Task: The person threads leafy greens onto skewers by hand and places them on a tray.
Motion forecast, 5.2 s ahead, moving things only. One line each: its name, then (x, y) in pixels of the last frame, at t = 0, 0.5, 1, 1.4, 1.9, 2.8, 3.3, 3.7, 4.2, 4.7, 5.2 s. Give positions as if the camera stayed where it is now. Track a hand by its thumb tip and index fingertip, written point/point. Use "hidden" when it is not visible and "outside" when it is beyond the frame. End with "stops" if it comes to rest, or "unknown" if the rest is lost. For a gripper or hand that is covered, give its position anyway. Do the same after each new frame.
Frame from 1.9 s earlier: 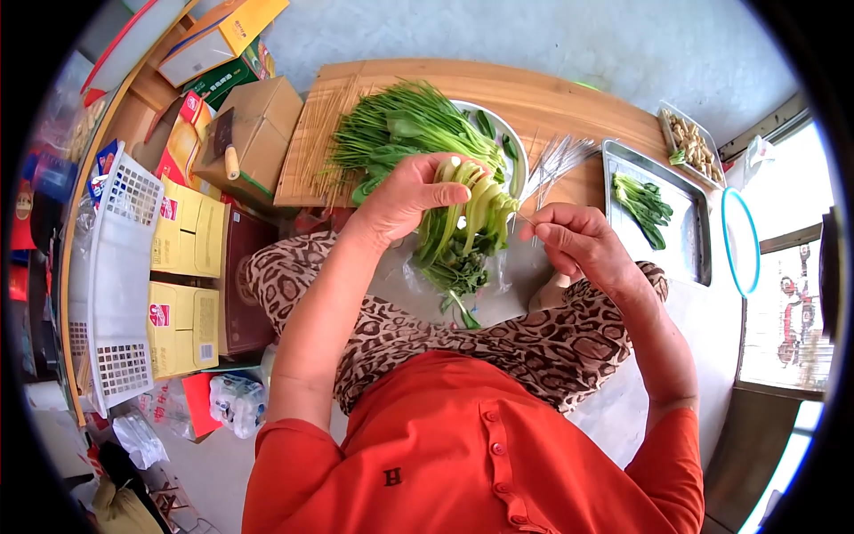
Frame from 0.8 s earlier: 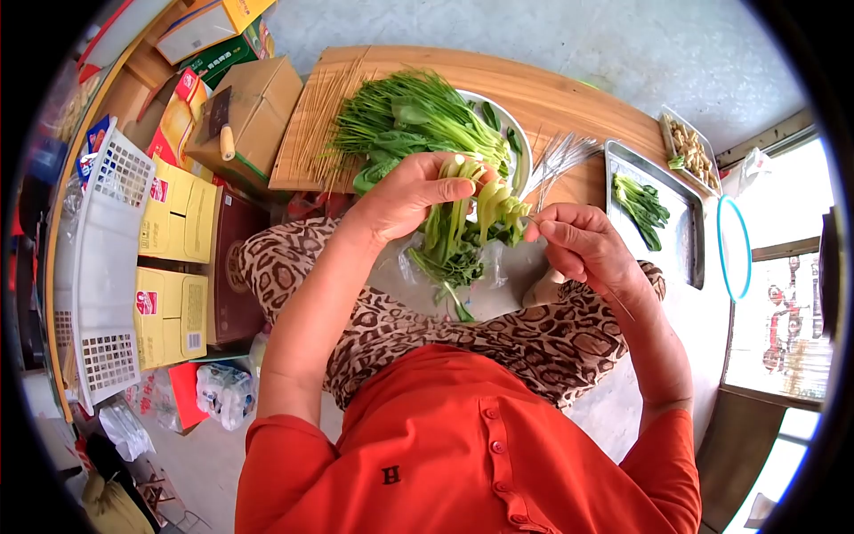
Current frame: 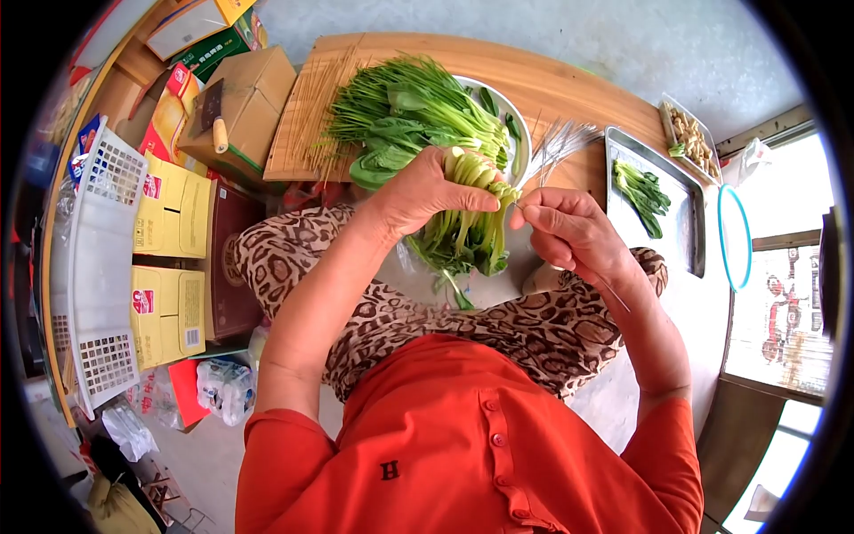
skewer of leafy greens: (470, 216) (477, 219) (478, 214) (485, 215) (534, 249) (520, 214) (482, 194) (475, 200) (479, 200) (529, 229) (522, 218)
thin leafy green stalk: hidden hidden hidden hidden hidden (428, 100) (436, 181) (430, 183) (451, 191) hidden hidden
left hand: (497, 206)/(498, 186) (492, 204)/(499, 183) (483, 199)/(491, 180) (487, 198)/(495, 189) (454, 168)/(456, 164) (426, 89)/(427, 82) (448, 140)/(445, 134) (443, 139)/(436, 135) (452, 157)/(453, 150) (465, 136)/(466, 131) (461, 130)/(464, 123)
right hand: (531, 207)/(516, 226) (534, 208)/(522, 228) (538, 210)/(524, 228) (540, 222)/(524, 238) (569, 268)/(557, 279) (557, 244)/(543, 252) (522, 223)/(504, 233) (516, 226)/(498, 236) (516, 224)/(498, 233) (560, 253)/(546, 261) unknown

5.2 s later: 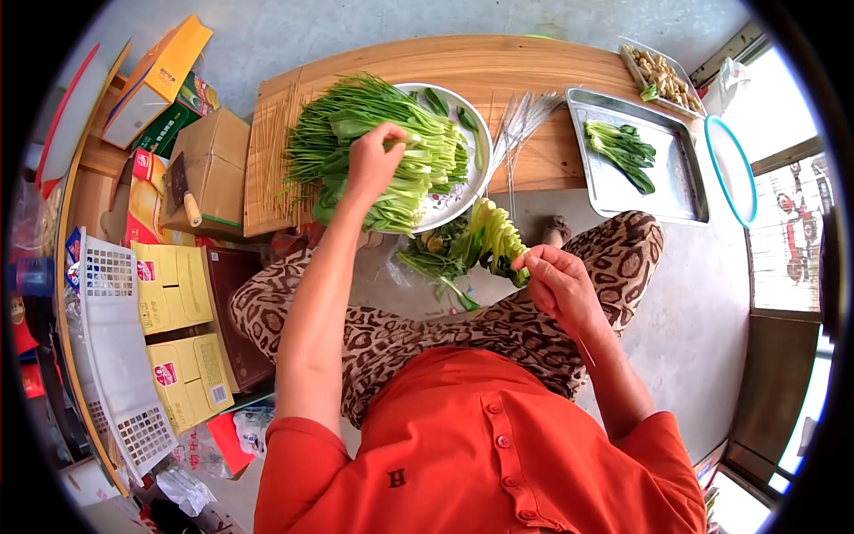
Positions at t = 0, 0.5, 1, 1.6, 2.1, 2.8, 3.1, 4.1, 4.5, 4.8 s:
skewer of leafy greens: (471, 228) (458, 220) (417, 216) (420, 221) (419, 223) (409, 226) (411, 224) (454, 235) (513, 200) (674, 143)
thick bok choy stalk: (390, 147) (323, 155) (367, 177) (370, 179) (369, 182) (365, 194) (375, 193) (419, 207) (472, 158) hidden
left hand: (401, 145)/(402, 137) (318, 134)/(318, 129) (366, 170)/(357, 158) (368, 175)/(358, 163) (366, 178)/(357, 167) (363, 187)/(353, 176) (371, 190)/(362, 172) (434, 207)/(453, 197) (408, 160)/(411, 139) (389, 206)/(395, 198)

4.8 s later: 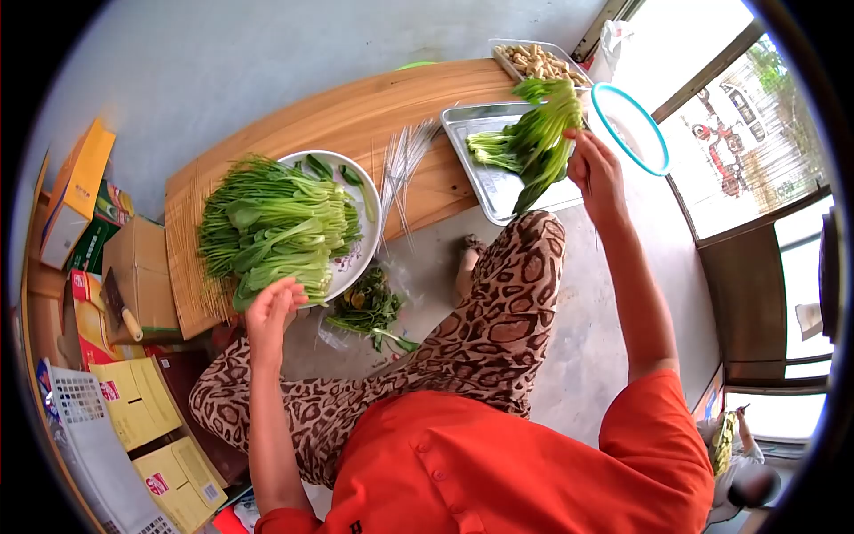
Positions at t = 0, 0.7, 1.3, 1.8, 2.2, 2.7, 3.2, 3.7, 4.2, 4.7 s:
skewer of leafy greens: (547, 133) (516, 145) stops
thin metal skewer: hidden hidden hidden hidden (412, 202) (423, 174) (420, 189) (438, 182) (439, 199) (394, 263)
left hand: (287, 289)/(293, 278) (326, 323)/(329, 316) (342, 338)/(347, 330) (344, 352)/(347, 343) (343, 352)/(347, 344) (348, 349)/(352, 339) (397, 311)/(399, 306) (416, 259)/(412, 252) (409, 266)/(403, 256) (393, 270)/(402, 273)
right hand: (580, 135)/(562, 136) (500, 174)/(490, 166) (413, 179)/(419, 183) (407, 184)/(413, 183) (413, 180)/(416, 186) (417, 157)/(419, 163) (414, 163)/(413, 167) (425, 158)/(425, 163) (424, 172)/(424, 176) (386, 240)/(386, 242)

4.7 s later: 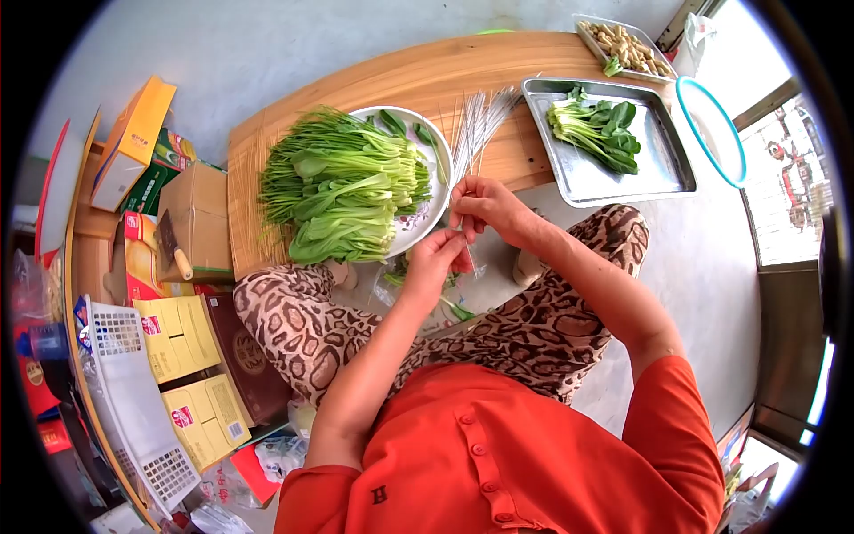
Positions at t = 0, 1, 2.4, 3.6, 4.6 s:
thin metal skewer: (462, 230) (464, 200) (455, 208) (405, 238) (417, 258)
small bunch of bok choy leaves: hidden hidden (282, 190) (334, 209) (351, 212)
left hand: (460, 237)/(469, 241) (364, 214)/(366, 207) (293, 184)/(291, 174) (331, 179)/(332, 171) (353, 182)/(347, 178)
right hand: (456, 205)/(456, 206) (456, 175)/(446, 187) (442, 185)/(435, 198) (384, 201)/(371, 212) (376, 208)/(367, 220)

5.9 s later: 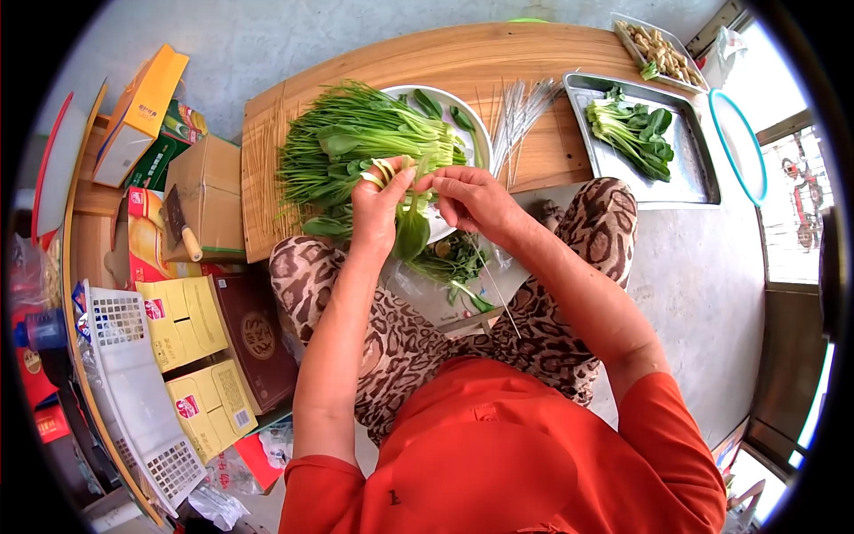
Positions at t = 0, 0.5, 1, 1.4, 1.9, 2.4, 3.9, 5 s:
small bunch of bok choy leaves: (403, 200) (390, 205) (393, 205) (403, 210) (389, 209) (389, 212) (398, 215) (384, 214)
left hand: (411, 171)/(406, 165) (390, 170)/(380, 165) (398, 172)/(388, 167) (411, 180)/(405, 172) (377, 164)/(379, 155) (383, 169)/(375, 164) (395, 173)/(386, 166) (354, 170)/(364, 155)
right hand: (438, 180)/(424, 193) (426, 203)/(413, 218) (425, 201)/(412, 216) (430, 195)/(420, 211) (436, 193)/(422, 208) (431, 202)/(419, 218) (427, 199)/(414, 215) (437, 193)/(422, 208)

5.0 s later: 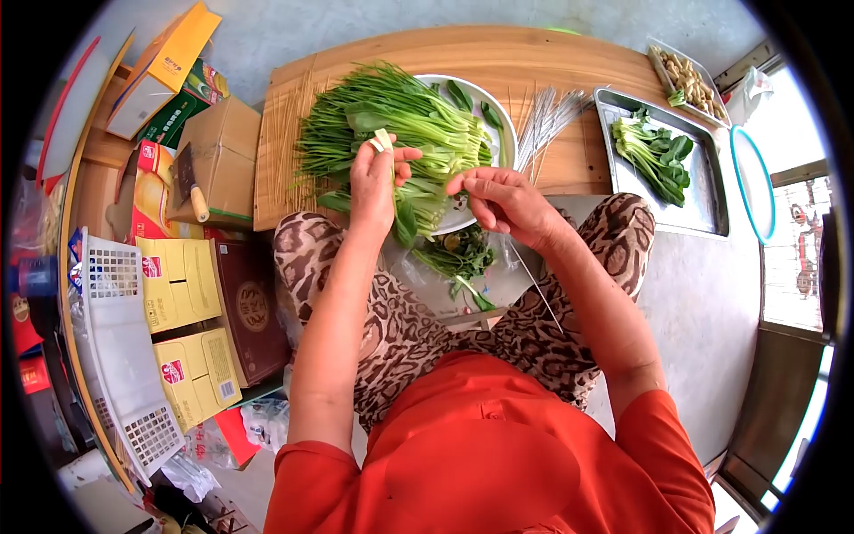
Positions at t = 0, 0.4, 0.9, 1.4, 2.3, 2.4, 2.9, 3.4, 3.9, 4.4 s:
thin metal skewer: (508, 243) (502, 248) (502, 248) (504, 240) (505, 245) (505, 245) (505, 248) (519, 234) (520, 236) (559, 245)
small bunch of bok choy leaves: (411, 195) (424, 192) (428, 194) (431, 192) (427, 201) (427, 201) (430, 200) (423, 211) (437, 219) (499, 206)
left hand: (385, 146)/(396, 134) (416, 153)/(420, 153) (425, 156)/(426, 156) (423, 156)/(423, 147) (427, 160)/(425, 149) (426, 160)/(426, 149) (434, 164)/(438, 155) (438, 163)/(451, 162) (455, 181)/(467, 185) (423, 151)/(423, 147)

